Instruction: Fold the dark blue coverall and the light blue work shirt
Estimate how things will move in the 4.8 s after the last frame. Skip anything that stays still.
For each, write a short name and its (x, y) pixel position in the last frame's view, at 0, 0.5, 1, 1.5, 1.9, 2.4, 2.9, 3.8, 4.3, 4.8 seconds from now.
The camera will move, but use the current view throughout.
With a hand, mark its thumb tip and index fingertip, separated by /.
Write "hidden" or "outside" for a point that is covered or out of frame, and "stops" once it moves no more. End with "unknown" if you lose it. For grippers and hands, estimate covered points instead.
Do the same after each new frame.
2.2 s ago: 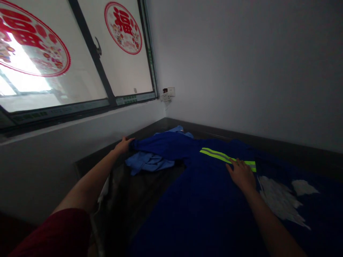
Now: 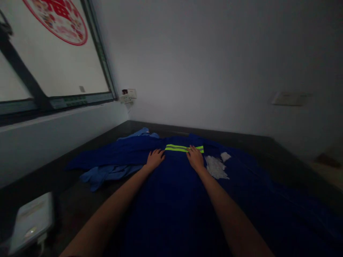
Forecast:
dark blue coverall with reflective stripes: (180, 189) (194, 205) (191, 205) (192, 209) (211, 223) (205, 219) (209, 221) (215, 224) (223, 225) (220, 226)
left hand: (165, 155)/(166, 150) (171, 156)/(173, 150) (187, 161)/(188, 155) (176, 159)/(175, 152) (176, 159)/(175, 152) unknown
right hand: (187, 153)/(187, 149) (198, 194)/(196, 180) (192, 207)/(192, 189) (201, 211)/(198, 194) outside (334, 248)/(329, 239) outside outside outside outside

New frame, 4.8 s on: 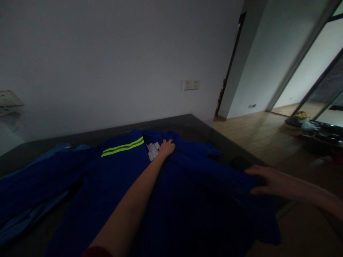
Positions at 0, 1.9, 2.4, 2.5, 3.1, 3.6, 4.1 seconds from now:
dark blue coverall with reflective stripes: (163, 191) (149, 194) (149, 195) (148, 194) (144, 203) (135, 213) (135, 199)
left hand: (174, 145)/(173, 141) (145, 142)/(148, 137) (146, 140)/(148, 133) (147, 137)/(148, 130) (144, 145)/(144, 138) (169, 184)/(175, 177) outside/(201, 236)

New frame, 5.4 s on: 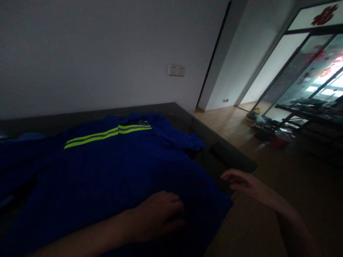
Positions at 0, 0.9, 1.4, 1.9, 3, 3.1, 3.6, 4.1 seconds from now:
dark blue coverall with reflective stripes: (115, 187) (117, 175) (117, 171) (119, 165) (123, 170) (122, 171) (122, 173) (124, 177)

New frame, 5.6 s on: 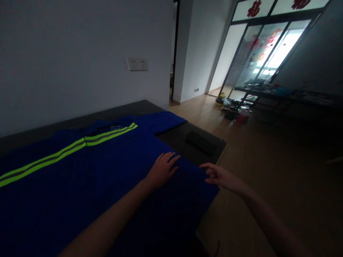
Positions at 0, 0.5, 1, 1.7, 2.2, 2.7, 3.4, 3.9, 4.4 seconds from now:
dark blue coverall with reflective stripes: (91, 196) (89, 203) (102, 192) (103, 207) (103, 195) (106, 193) (104, 187) (104, 190) (105, 191)
left hand: (177, 167)/(180, 156) (169, 168)/(176, 163) (84, 182)/(86, 173) (90, 204)/(92, 186) (77, 158)/(83, 153) (86, 157)/(87, 156) stops
right hand: (205, 180)/(199, 168) (186, 166)/(181, 164) (118, 175)/(112, 168) (114, 198)/(104, 189) (92, 152)/(85, 154) (95, 153)/(92, 154) (96, 148)/(92, 148) (93, 148)/(88, 150) (93, 150)/(86, 147)

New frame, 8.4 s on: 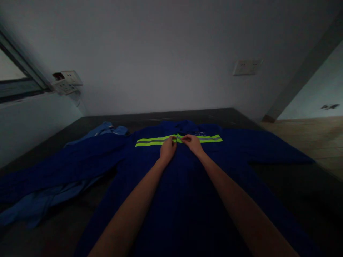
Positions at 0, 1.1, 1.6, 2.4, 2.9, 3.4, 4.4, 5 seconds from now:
dark blue coverall with reflective stripes: (178, 183) (179, 186) (181, 192) (180, 196) stops
left hand: (175, 143)/(176, 139) (177, 148)/(180, 139) (177, 147)/(181, 143) (176, 168)/(179, 165) (180, 169)/(180, 165) (180, 168)/(180, 167) stops
right hand: (181, 141)/(180, 141) (183, 151)/(181, 144) (184, 151)/(181, 145) (187, 167)/(182, 162) (189, 174)/(182, 164) (189, 168)/(182, 163) (186, 164)/(182, 162) (185, 162)/(180, 162)

